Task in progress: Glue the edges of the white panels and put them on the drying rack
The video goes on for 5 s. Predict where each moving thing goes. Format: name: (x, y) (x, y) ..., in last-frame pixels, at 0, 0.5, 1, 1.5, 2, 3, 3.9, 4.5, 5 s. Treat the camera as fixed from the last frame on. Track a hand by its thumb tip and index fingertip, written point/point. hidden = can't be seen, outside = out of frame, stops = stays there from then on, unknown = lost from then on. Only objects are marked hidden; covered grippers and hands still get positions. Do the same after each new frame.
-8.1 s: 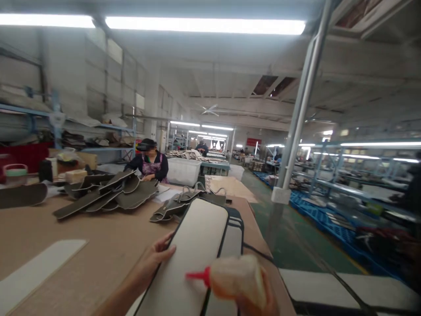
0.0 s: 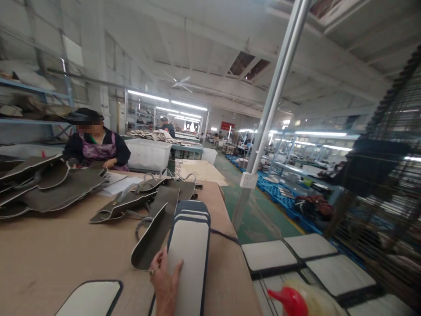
white panel with dark edging: (185, 270) outside outside hidden hidden outside outside outside outside
left hand: (176, 256)/(166, 247) (201, 288)/(201, 290) outside unknown

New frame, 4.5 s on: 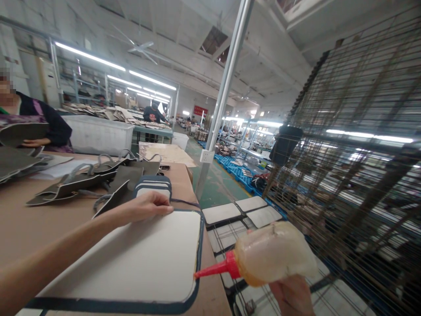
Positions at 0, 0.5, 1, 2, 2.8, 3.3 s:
glue bottle with red nozzle: (271, 255) (272, 253) (266, 237) (244, 228) (237, 235) (236, 240)
white panel with dark edging: (125, 262) (124, 259) (147, 250) (144, 250) (141, 254) (141, 259)
left hand: (175, 211)/(163, 217) (172, 206)/(161, 212) (168, 206)/(162, 212) (163, 208)/(157, 215) (166, 203)/(160, 210) (169, 198)/(164, 205)
right hand: (273, 268)/(274, 236) (273, 260)/(284, 240) (265, 246)/(280, 224) (246, 234)/(256, 212) (238, 244)/(249, 218) (237, 254)/(236, 231)

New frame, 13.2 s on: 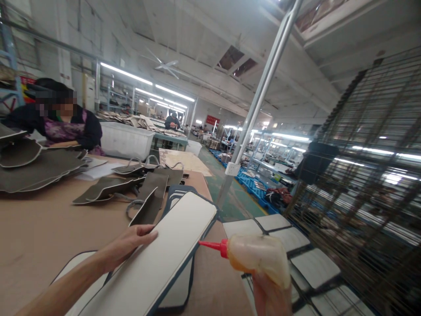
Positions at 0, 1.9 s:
glue bottle with red nozzle: (255, 255) (225, 293)
left hand: (162, 234)/(168, 235) (163, 220)/(160, 226)
right hand: (256, 265)/(270, 243) (249, 283)/(242, 255)

